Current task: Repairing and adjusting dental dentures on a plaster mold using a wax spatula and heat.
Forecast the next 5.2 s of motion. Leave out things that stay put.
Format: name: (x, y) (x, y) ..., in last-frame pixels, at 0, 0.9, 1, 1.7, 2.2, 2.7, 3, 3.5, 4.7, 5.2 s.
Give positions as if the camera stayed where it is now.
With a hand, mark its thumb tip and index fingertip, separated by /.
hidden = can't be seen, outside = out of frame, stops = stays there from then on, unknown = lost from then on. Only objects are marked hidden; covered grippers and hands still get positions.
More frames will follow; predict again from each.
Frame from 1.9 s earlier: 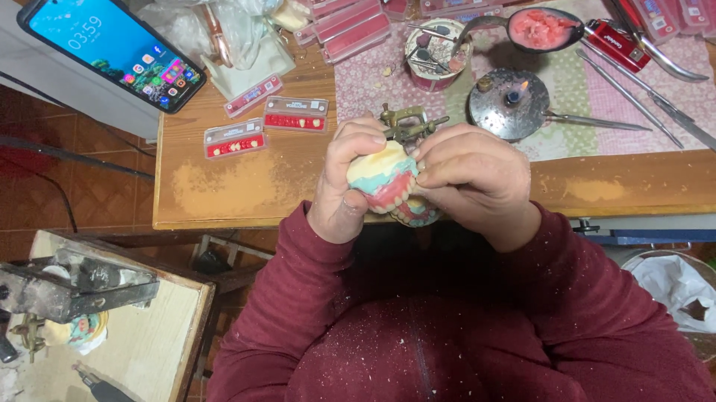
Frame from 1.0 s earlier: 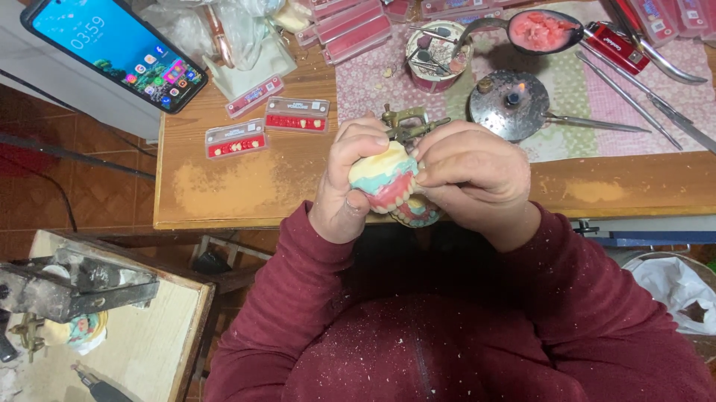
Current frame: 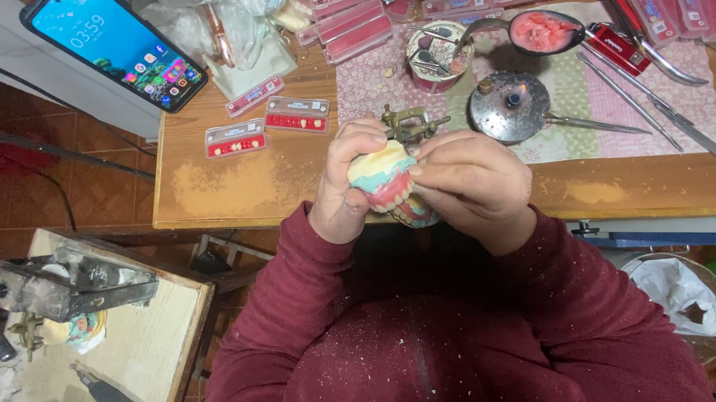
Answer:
denture molds on brass articulator: (396, 169) (395, 144) (399, 131) (400, 109) (400, 109) (399, 106) (393, 102) (388, 108) (392, 115) (392, 113)
metal wax spatula: (593, 122) (593, 122) (593, 122) (593, 122) (593, 122) (593, 122) (593, 122) (608, 108) (627, 68) (638, 72)
small artificial tooth: hidden (424, 165) (424, 165) (414, 165) (406, 164) (459, 167) (480, 165) stops
left hand: (358, 198)/(379, 142) (390, 141)/(373, 83) (386, 111)/(393, 66) (402, 90)/(400, 36) (407, 89)/(396, 39) (402, 89)/(399, 38) (390, 86)/(389, 35) (394, 103)/(387, 45) (407, 113)/(408, 81) (405, 109)/(409, 81)
right hand: (408, 183)/(417, 173) (410, 205)/(423, 136) (404, 190)/(419, 135) (418, 176)/(407, 165) (418, 175)/(411, 162) (455, 169)/(462, 162) (484, 168)/(482, 154) (613, 114)/(598, 120) (638, 53)/(611, 59) (660, 51)/(618, 65)

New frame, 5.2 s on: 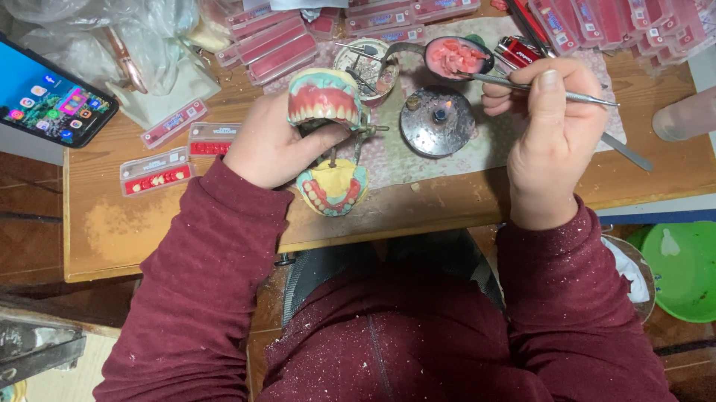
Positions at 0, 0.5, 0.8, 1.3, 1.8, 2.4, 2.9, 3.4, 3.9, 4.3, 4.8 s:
denture molds on brass articulator: (329, 138) (331, 137) (331, 134) (321, 123) (315, 124) (313, 124) (322, 120) (338, 131) (349, 134) (350, 137) (355, 141)
metal wax spatula: (537, 89) (526, 107) (524, 106) (448, 182) (411, 227) (417, 226) (536, 115) (515, 136) stops
small artificial tooth: (415, 186) (415, 186) (415, 186) (415, 186) (415, 186) (415, 186) (415, 186) (415, 186) (421, 195) (350, 204) (349, 210)
left hand: (341, 133)/(342, 107) (348, 130)/(335, 81) (338, 117)/(328, 69) (304, 90)/(306, 53) (296, 85)/(310, 61) (284, 78)/(310, 69) (320, 91)/(314, 51) (350, 106)/(346, 60) (360, 112)/(351, 60) (360, 118)/(347, 53) (362, 118)/(348, 51)
right hand: (552, 71)/(522, 83) (559, 89)/(525, 107) (558, 89)/(525, 107) (465, 168)/(442, 178) (414, 234)/(402, 226) (423, 237)/(407, 229) (530, 121)/(534, 122) (448, 166)/(447, 160) (427, 197)/(426, 188) (363, 205)/(362, 194) (360, 214)/(356, 204)

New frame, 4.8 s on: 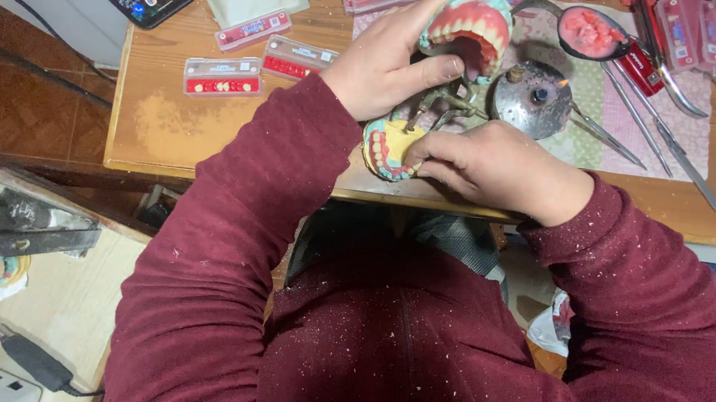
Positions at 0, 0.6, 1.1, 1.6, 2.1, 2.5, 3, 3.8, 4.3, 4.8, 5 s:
denture molds on brass articulator: (433, 95) (433, 93) (429, 94) (427, 91) (403, 72) (423, 109) (434, 118) (431, 131) stops
left hand: (451, 70)/outside (452, 71)/outside (456, 68)/outside (451, 70)/outside (409, 12)/outside (397, 44)/(440, 14) (422, 115)/(453, 62) (430, 189)/(452, 73) stops
right hand: (420, 174)/(417, 163) (418, 174)/(413, 164) (418, 176)/(413, 162) (428, 185)/(417, 145) (401, 189)/(426, 120) (416, 188)/(437, 129) (423, 184)/(438, 121) (420, 194)/(468, 138) (420, 192)/(458, 138) stops

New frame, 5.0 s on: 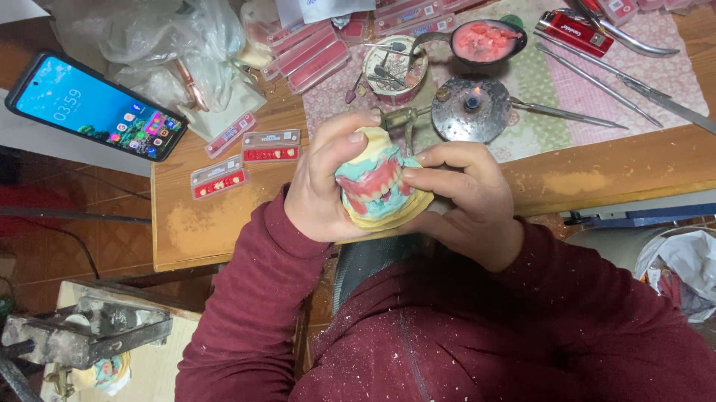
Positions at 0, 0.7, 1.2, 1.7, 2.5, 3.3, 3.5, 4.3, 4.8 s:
denture molds on brass articulator: (381, 174) (377, 173) (374, 176) (369, 183) (376, 153) (371, 157) (370, 156) (360, 159) (361, 159)
left hand: (404, 216)/(359, 140) (406, 202)/(332, 142) (322, 256)/(346, 134) (330, 217)/(378, 141) (399, 92)/(405, 113) (400, 101)/(410, 119) (400, 102)/(417, 115) (386, 103)/(402, 118) (389, 105)/(395, 122)
right hand: (397, 227)/(409, 173) (380, 238)/(409, 161) (376, 234)/(409, 168) (378, 238)/(404, 173) (385, 212)/(395, 161) (388, 203)/(383, 194) (387, 203)/(383, 193) (387, 205)/(376, 188) (386, 209)/(377, 202)

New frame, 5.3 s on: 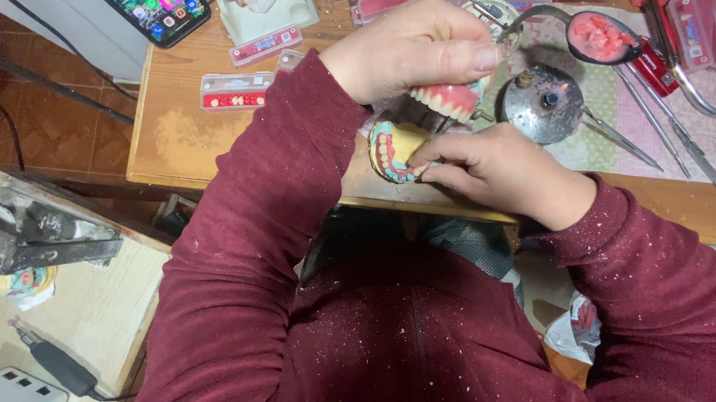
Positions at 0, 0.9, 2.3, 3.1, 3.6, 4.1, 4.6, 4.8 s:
denture molds on brass articulator: (425, 118) (426, 123) (448, 133) (461, 138) (461, 137) (456, 137) (433, 125) (425, 110)
left hand: (487, 62)/(467, 83) (458, 64)/(467, 82) (464, 172)/(462, 76) (473, 180)/(487, 85) (472, 184)/(485, 87) (463, 179)/(469, 89) (421, 184)/(408, 97) (443, 148)/(399, 90)
right hand: (426, 179)/(419, 165) (421, 182)/(447, 131) (460, 195)/(493, 115) (457, 202)/(492, 145) (455, 202)/(489, 145) (452, 204)/(520, 128) (486, 180)/(545, 155) outside

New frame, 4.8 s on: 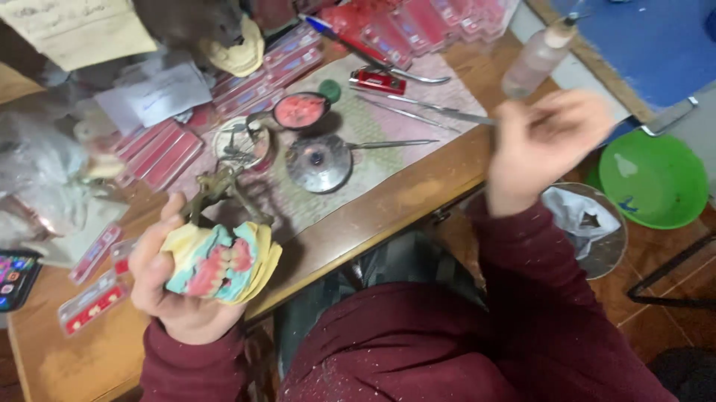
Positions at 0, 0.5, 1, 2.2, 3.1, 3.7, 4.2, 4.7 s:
denture molds on brass articulator: (222, 248) (238, 233) (243, 232) (232, 246) (226, 248) (239, 239) (262, 241) (263, 254)
translucent squeeze bottle torch: (537, 59) (488, 119) (322, 241) (384, 191) hidden hidden hidden hidden
left hand: (272, 254)/(169, 261) (287, 243)/(189, 244) (289, 239)/(193, 240) (280, 241)/(176, 268) (287, 263)/(160, 257) (289, 252)/(205, 215) (293, 272)/(230, 223) (237, 283)/(262, 228)
right hand: (508, 111)/(560, 107) (473, 136)/(497, 104) (325, 273)/(329, 213) (380, 224)/(392, 177) (514, 160)/(523, 156) (437, 179)/(444, 182) (289, 282)/(277, 229) (293, 291)/(282, 233)

